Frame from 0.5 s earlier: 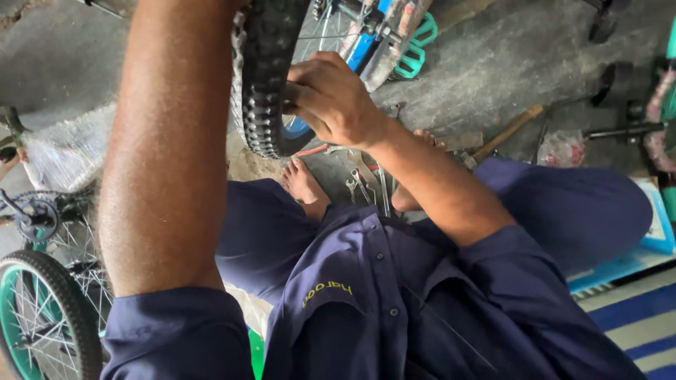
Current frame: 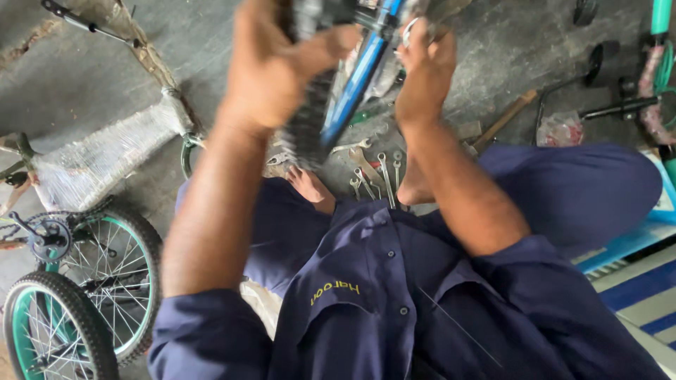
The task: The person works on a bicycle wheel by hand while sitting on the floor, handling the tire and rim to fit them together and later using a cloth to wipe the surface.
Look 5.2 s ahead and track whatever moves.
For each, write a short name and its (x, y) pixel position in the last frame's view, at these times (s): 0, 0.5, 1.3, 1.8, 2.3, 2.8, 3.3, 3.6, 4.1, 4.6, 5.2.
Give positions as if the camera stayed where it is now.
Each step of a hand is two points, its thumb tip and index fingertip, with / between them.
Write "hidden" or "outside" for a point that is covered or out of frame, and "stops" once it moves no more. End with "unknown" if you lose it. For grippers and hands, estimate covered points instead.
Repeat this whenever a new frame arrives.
blue-rimmed bicycle wheel on its frame: (333, 63) (447, 89) (496, 123) (497, 133) (501, 143) (500, 145) (498, 149) (501, 144) (497, 130) (492, 124) (484, 127)
small round metal spoke wrench: (414, 32) (439, 86) (467, 147) (454, 152) (435, 150) (425, 146) (428, 150) hidden hidden hidden hidden
left hand: (360, 40)/(338, 3) (479, 117)/(443, 39) (392, 158)/(414, 134) (414, 135)/(427, 114) (429, 125)/(432, 112) (426, 125)/(430, 114) (425, 128)/(430, 116) (427, 141)/(429, 122) (417, 153)/(414, 125) (427, 155)/(414, 119) (424, 158)/(411, 120)
right hand: (423, 29)/(420, 32) (529, 27)/(521, 27) (465, 153)/(465, 152) (449, 158)/(448, 150) (436, 149)/(441, 141) (426, 145)/(426, 133) (432, 144)/(433, 132) (433, 152)/(433, 138) (407, 213)/(417, 183) (413, 227)/(426, 195) (410, 227)/(424, 189)

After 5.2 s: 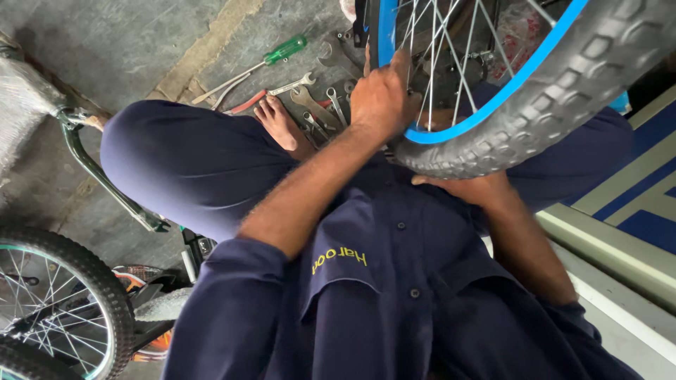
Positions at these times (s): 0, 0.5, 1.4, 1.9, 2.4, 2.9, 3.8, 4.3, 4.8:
blue-rimmed bicycle wheel on its frame: (496, 53) (497, 54) (504, 61) (502, 57) (505, 51) (508, 54) (499, 54) (505, 60) (507, 67)
small round metal spoke wrench: hidden (407, 97) (414, 96) (420, 105) (424, 111) (427, 118) (436, 109) (416, 59) (417, 98)
left hand: (421, 99)/(401, 53) (426, 117)/(419, 83) (424, 108)/(413, 80) (434, 104)/(427, 73) (434, 112)/(422, 78) (447, 131)/(436, 109) (441, 118)/(441, 87) (422, 74)/(429, 50) (427, 105)/(416, 80)
right hand: (416, 183)/(427, 138) (427, 183)/(449, 133) (475, 192)/(495, 142) (436, 191)/(453, 144) (428, 192)/(442, 146) (452, 200)/(483, 144) (481, 192)/(502, 127) (505, 187)/(544, 94) (499, 197)/(532, 120)

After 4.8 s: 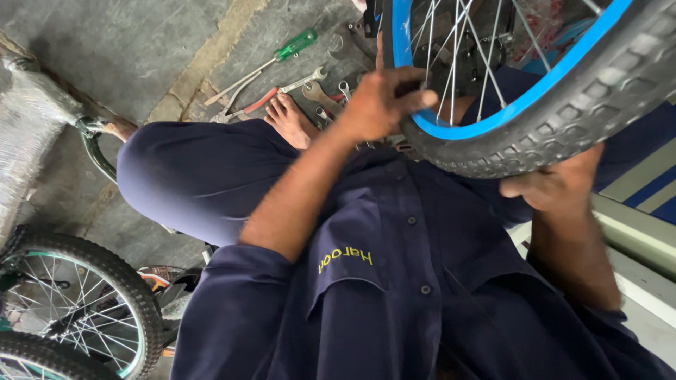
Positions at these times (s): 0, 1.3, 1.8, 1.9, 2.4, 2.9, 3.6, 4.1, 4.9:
blue-rimmed bicycle wheel on its frame: (512, 53) (507, 43) (505, 45) (505, 52) (501, 48) (429, 12) (470, 92) (478, 79) (494, 53)
small round metal spoke wrench: (420, 90) (431, 114) (426, 104) (431, 108) (416, 90) (412, 89) (407, 88) (407, 100) (415, 94)
left hand: (431, 97)/(420, 71) (431, 119)/(439, 96) (442, 107)/(416, 69) (437, 114)/(429, 75) (434, 96)/(409, 46) (399, 99)/(409, 62) (423, 99)/(400, 64) (422, 96)/(412, 72) (420, 109)/(426, 80)
right hand: (508, 191)/(543, 107) (531, 187)/(527, 115) (497, 191)/(507, 119) (514, 184)/(522, 113) (464, 189)/(498, 115) (437, 335)/(441, 308) (363, 348)/(374, 327) (363, 368)/(350, 331) (448, 95)/(448, 76)

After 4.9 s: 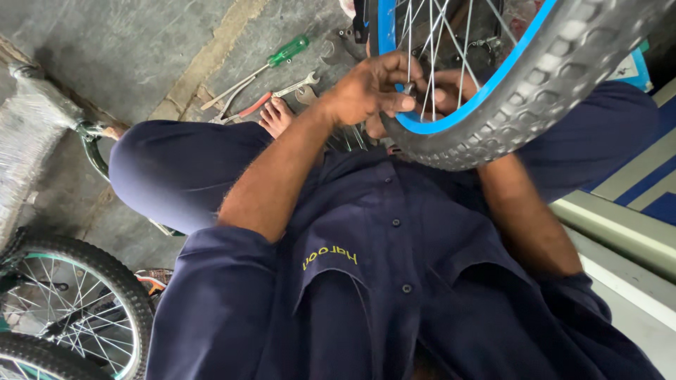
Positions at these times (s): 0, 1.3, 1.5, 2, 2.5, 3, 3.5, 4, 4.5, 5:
blue-rimmed bicycle wheel on its frame: (486, 53) (493, 51) (491, 51) (494, 35) (501, 8) (502, 3) (492, 7) (490, 1) (499, 27) (500, 44)
small round metal spoke wrench: (409, 93) (413, 83) (408, 90) (411, 88) (413, 87) (418, 90) (430, 101) (435, 96) (437, 97) (449, 86)
left hand: (414, 107)/(420, 79) (413, 61)/(416, 52) (414, 65)/(418, 55) (426, 75)/(408, 34) (432, 91)/(414, 66) (428, 105)/(424, 76) (425, 109)/(449, 88) (444, 107)/(438, 78) (434, 103)/(435, 83) (419, 53)/(412, 48)
right hand: (442, 95)/(443, 78) (415, 86)/(419, 63) (417, 92)/(416, 70) (395, 154)/(398, 124) (403, 160)/(416, 128) (406, 164)/(418, 133) (432, 173)/(454, 120) (433, 171)/(453, 116) (460, 111)/(450, 86) (451, 99)/(438, 79)

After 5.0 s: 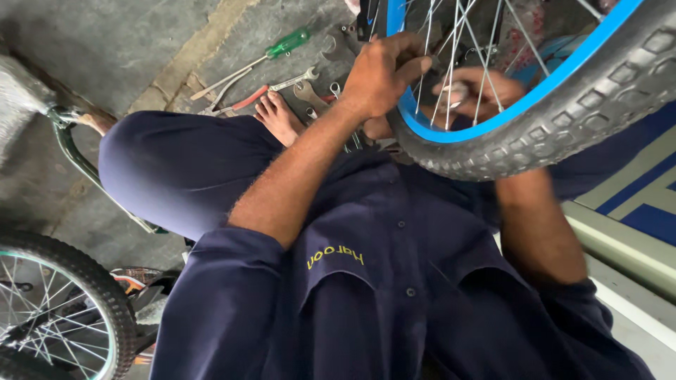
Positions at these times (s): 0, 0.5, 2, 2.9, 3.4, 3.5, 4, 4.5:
small round metal spoke wrench: (454, 95) (420, 100) hidden (425, 107) (421, 96) (423, 98) (438, 109) (423, 101)
left hand: (428, 61)/(419, 55) (426, 82)/(428, 62) (439, 89)/(414, 49) (423, 118)/(426, 86) (444, 101)/(413, 72) (449, 100)/(415, 59) (434, 111)/(446, 82) (423, 91)/(415, 55)
right hand: (456, 109)/(443, 88) (436, 103)/(431, 87) (411, 160)/(416, 120) (429, 183)/(437, 148) (415, 171)/(420, 140) (418, 172)/(420, 140) (461, 176)/(482, 128) (440, 96)/(433, 81)

